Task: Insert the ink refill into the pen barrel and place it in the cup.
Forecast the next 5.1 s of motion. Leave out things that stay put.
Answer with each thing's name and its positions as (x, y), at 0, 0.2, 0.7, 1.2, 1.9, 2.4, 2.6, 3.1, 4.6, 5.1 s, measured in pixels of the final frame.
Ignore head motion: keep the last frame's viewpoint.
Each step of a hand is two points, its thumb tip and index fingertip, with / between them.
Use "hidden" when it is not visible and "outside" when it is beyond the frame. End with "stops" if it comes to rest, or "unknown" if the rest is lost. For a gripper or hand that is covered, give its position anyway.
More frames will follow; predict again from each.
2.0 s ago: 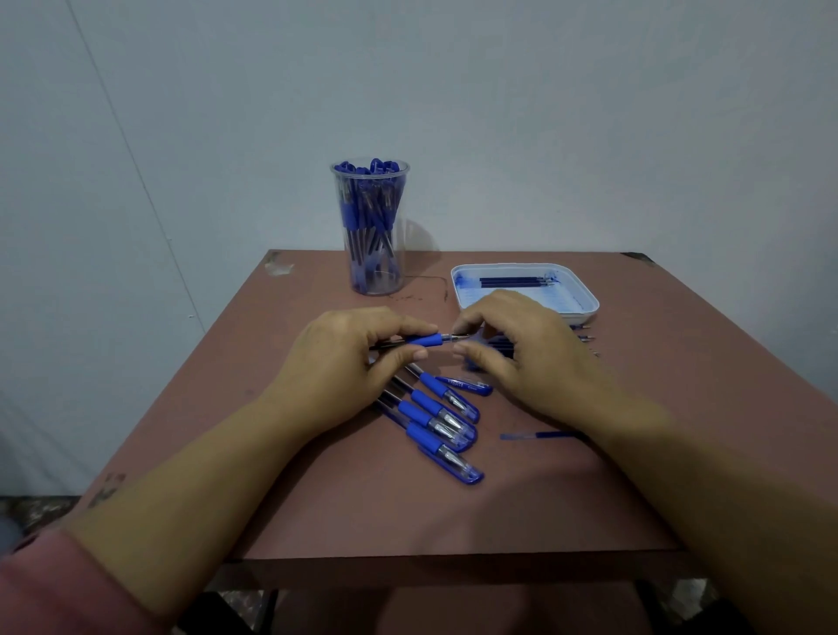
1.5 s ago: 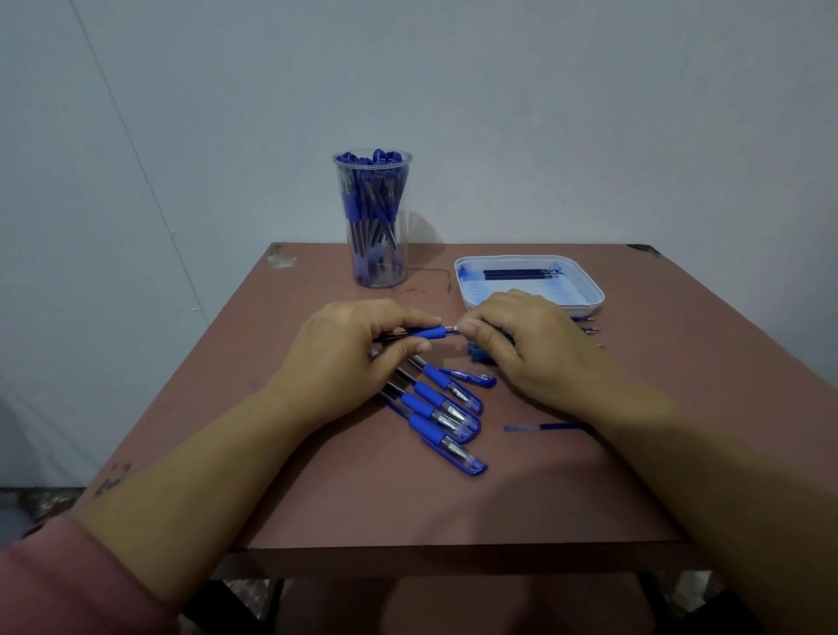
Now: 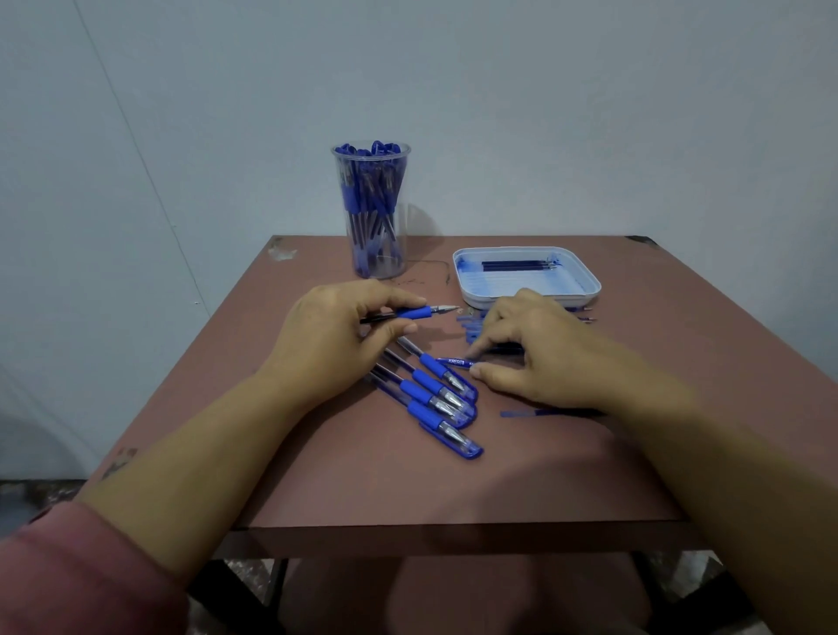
blue gel pen: (388, 316) (386, 315) (393, 324) (396, 331) (474, 283) (453, 144) (442, 126) (391, 147) hidden hidden
clear pen cap with blue clip: (461, 363) (480, 320) (460, 316) (450, 327) (533, 251) (508, 141) (492, 118) (411, 101) hidden hidden
blue gel pen: (418, 354) (418, 354) (418, 354) (418, 354) (418, 354) (418, 354) (418, 354) (418, 354) (412, 342) (428, 316)
clear pen cap with blue clip: (461, 385) (461, 385) (461, 385) (461, 385) (461, 385) (461, 385) (461, 385) (461, 385) (467, 335) (478, 297)
clear pen cap with blue clip: (458, 403) (458, 403) (458, 403) (458, 403) (458, 403) (469, 389) (470, 388) (468, 387) (469, 377) (470, 379)
left hand: (414, 320)/(421, 295) (411, 320)/(420, 295) (419, 330)/(426, 307) (418, 335)/(427, 319) (427, 371)/(413, 305) (435, 384)/(414, 325) (435, 378)/(416, 322) (435, 375)/(418, 320) (431, 361)/(417, 325) (424, 322)/(452, 295)
right hand: (466, 368)/(459, 356) (491, 320)/(482, 323) (469, 313)/(456, 312) (459, 322)/(447, 327) (521, 252)/(512, 259) (497, 139)/(491, 132) (484, 115)/(509, 102) (416, 108)/(418, 90) (441, 342)/(444, 332) (474, 296)/(480, 285)

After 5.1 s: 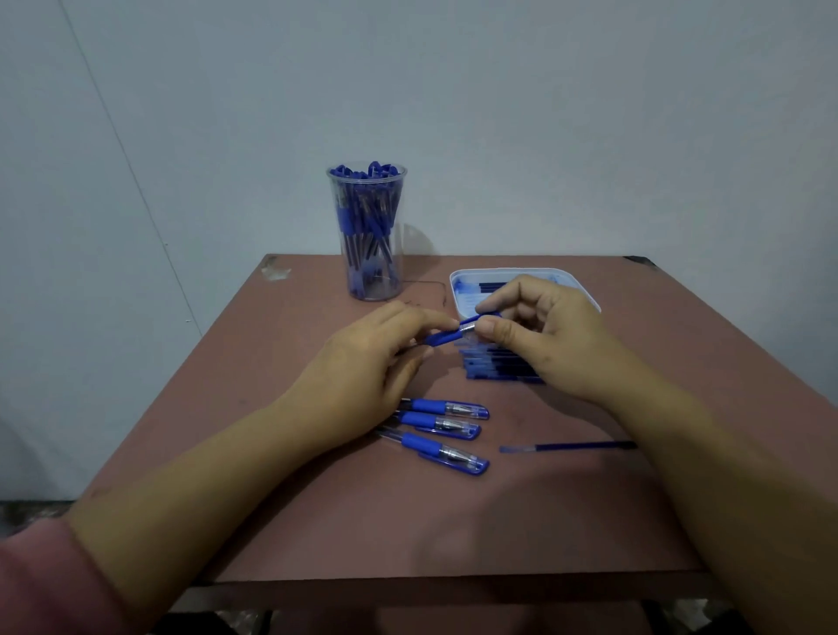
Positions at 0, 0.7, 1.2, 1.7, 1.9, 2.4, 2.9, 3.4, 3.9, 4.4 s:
blue gel pen: (424, 342) (394, 337) (386, 341) stops
clear pen cap with blue clip: (475, 323) (497, 310) (484, 388) stops
silver pen nose cone: hidden (450, 324) (451, 335) (452, 343) (456, 342) (451, 340) (453, 343) (454, 343) (451, 342) (486, 322)
left hand: (419, 350)/(449, 322) (410, 337)/(442, 309) (416, 342)/(424, 314) stops
right hand: (472, 325)/(477, 313) (502, 309)/(501, 302) (482, 392)/(491, 380) (449, 340)/(448, 346) (448, 353)/(449, 335) (448, 342)/(446, 335) (445, 354)/(443, 340) (441, 352)/(441, 331) (445, 339)/(443, 335) (482, 324)/(477, 323)

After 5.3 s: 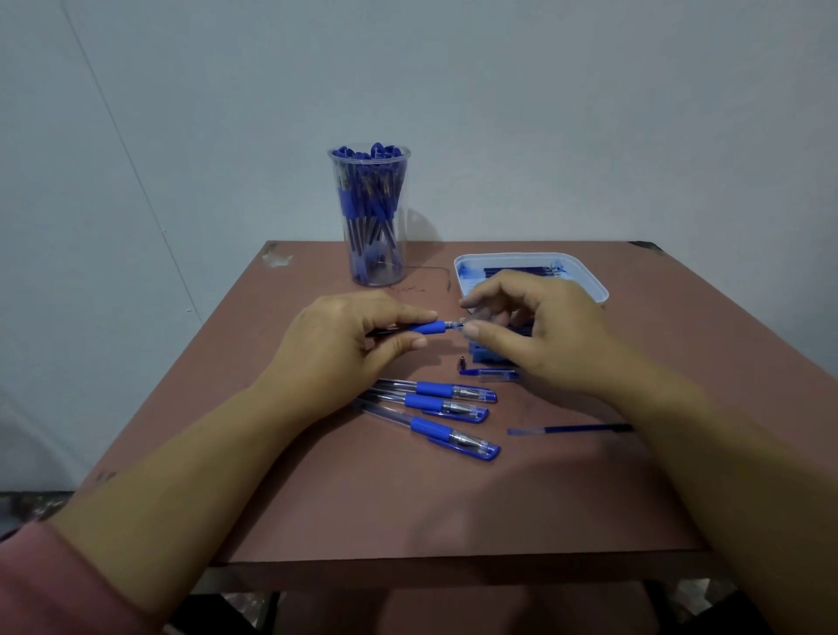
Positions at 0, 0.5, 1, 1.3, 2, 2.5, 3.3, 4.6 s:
blue ink refill: (397, 329) (413, 330) (475, 323) (523, 313) (537, 321) (531, 322) (531, 322) hidden
blue ink refill: (520, 275) (520, 275) (520, 275) (520, 275) (520, 275) (518, 275) (506, 276) (499, 330)
right hand: (463, 325)/(459, 310) (466, 329)/(452, 323) (496, 324)/(486, 322) (534, 312)/(531, 313) (530, 324)/(522, 322) (521, 279)/(505, 265) (502, 274)/(477, 268) (498, 330)/(486, 330)

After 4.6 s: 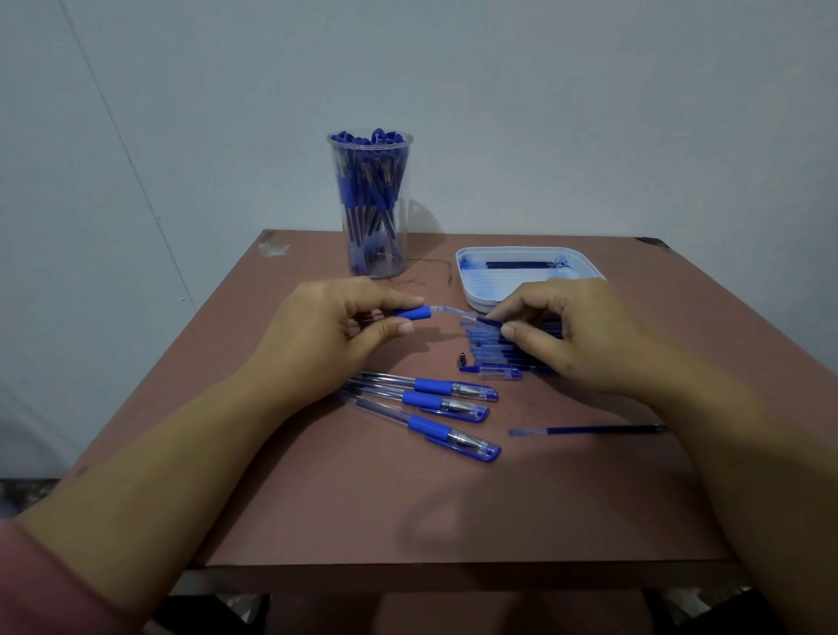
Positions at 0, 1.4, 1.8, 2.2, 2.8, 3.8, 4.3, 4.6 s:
silver pen nose cone: (462, 360) (462, 360) (463, 355) (483, 307) (454, 324) (457, 320) stops
blue ink refill: (503, 326) (403, 326) (388, 321) (384, 320) hidden hidden hidden hidden
left hand: (414, 323)/(420, 294) (419, 331)/(431, 304) (416, 325)/(427, 298) (410, 324)/(421, 296) (421, 330)/(433, 306) (423, 329)/(435, 301) stops
right hand: (501, 326)/(489, 325) (475, 323)/(469, 323) (455, 347)/(456, 347) (484, 300)/(484, 305) (450, 325)/(445, 323) (458, 324)/(455, 317) stops

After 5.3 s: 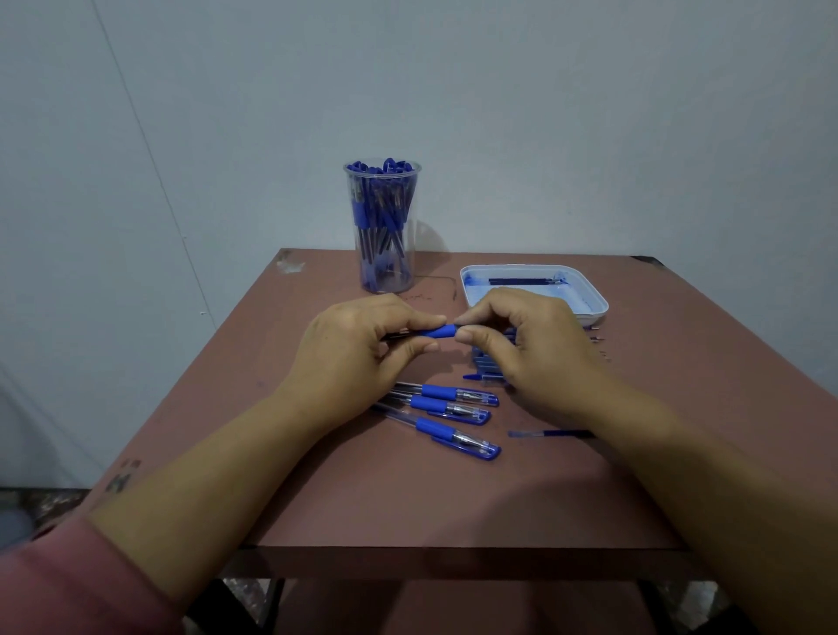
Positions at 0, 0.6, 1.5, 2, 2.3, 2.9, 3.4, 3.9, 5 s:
blue gel pen: (405, 334) (386, 329) (396, 339) (414, 326) (468, 269) (430, 115) (389, 212) hidden hidden
clear pen cap with blue clip: (492, 378) (492, 378) (472, 334) (473, 315) (517, 232) (473, 79) (402, 161) hidden hidden
blue gel pen: (419, 389) (419, 389) (419, 389) (419, 389) (419, 389) (419, 389) (419, 389) (419, 389) (424, 336)
clear pen cap with blue clip: (478, 398) (478, 398) (478, 398) (478, 398) (478, 398) (478, 398) (478, 398) (478, 398) (480, 325)
left hand: (437, 336)/(442, 311) (417, 330)/(422, 307) (428, 342)/(433, 319) (424, 337)/(424, 297) (415, 387)/(406, 330) (419, 399)/(419, 348) (421, 402)/(420, 347) (421, 399)/(420, 350) (436, 364)/(440, 315)
right hand: (456, 328)/(450, 324) (508, 343)/(504, 337) (463, 334)/(454, 330) (460, 319)/(460, 314) (507, 235)/(514, 211) (469, 89)/(488, 70) (394, 174)/(394, 151) (403, 216)/(400, 190) (479, 323)/(469, 322)

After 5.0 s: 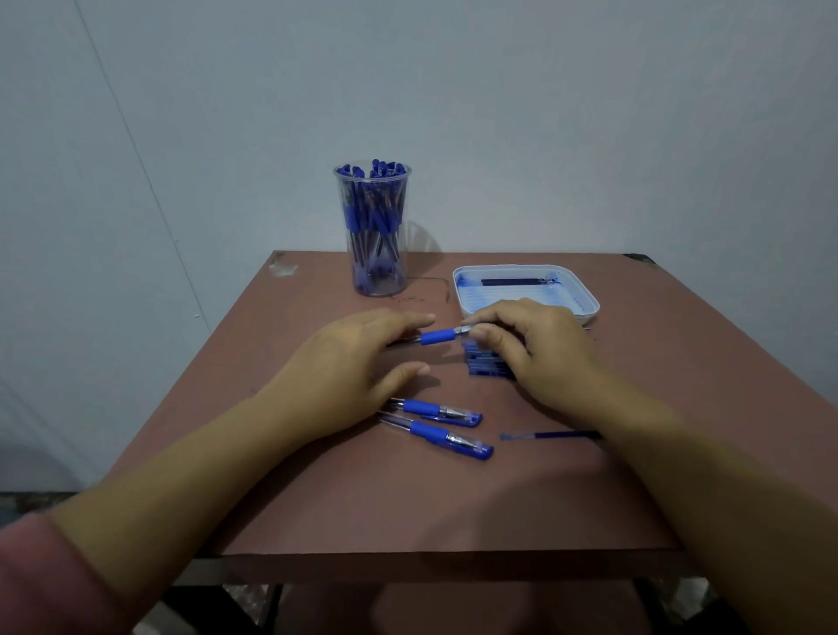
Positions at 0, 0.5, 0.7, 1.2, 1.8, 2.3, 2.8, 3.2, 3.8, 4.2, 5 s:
blue gel pen: (416, 340) (410, 336) (409, 337) (370, 335) (388, 346) (389, 348) (387, 349) (387, 345) (385, 344) (384, 343) (371, 338)
clear pen cap with blue clip: (471, 329) (469, 324) (471, 324) (458, 367) (450, 388) stops
silver pen nose cone: hidden hidden hidden (429, 322) (445, 339) (447, 343) (447, 345) (449, 341) (447, 340) (447, 339) (460, 338)
left hand: (428, 368)/(432, 319) (431, 336)/(453, 313) (428, 338)/(453, 314) (400, 343)/(409, 314) (421, 350)/(430, 323) (418, 353)/(428, 331) (419, 348)/(427, 329) (417, 345)/(426, 326) (417, 346)/(425, 325) (416, 346)/(425, 323) (401, 343)/(408, 320)
right hand: (470, 327)/(460, 326) (466, 317)/(464, 322) (467, 319)/(464, 323) (454, 378)/(457, 363) (442, 337)/(439, 343) (447, 339)/(444, 336) (440, 352)/(442, 339) (437, 346)/(435, 322) (440, 352)/(435, 334) (442, 343)/(436, 333) (464, 339)/(448, 329)

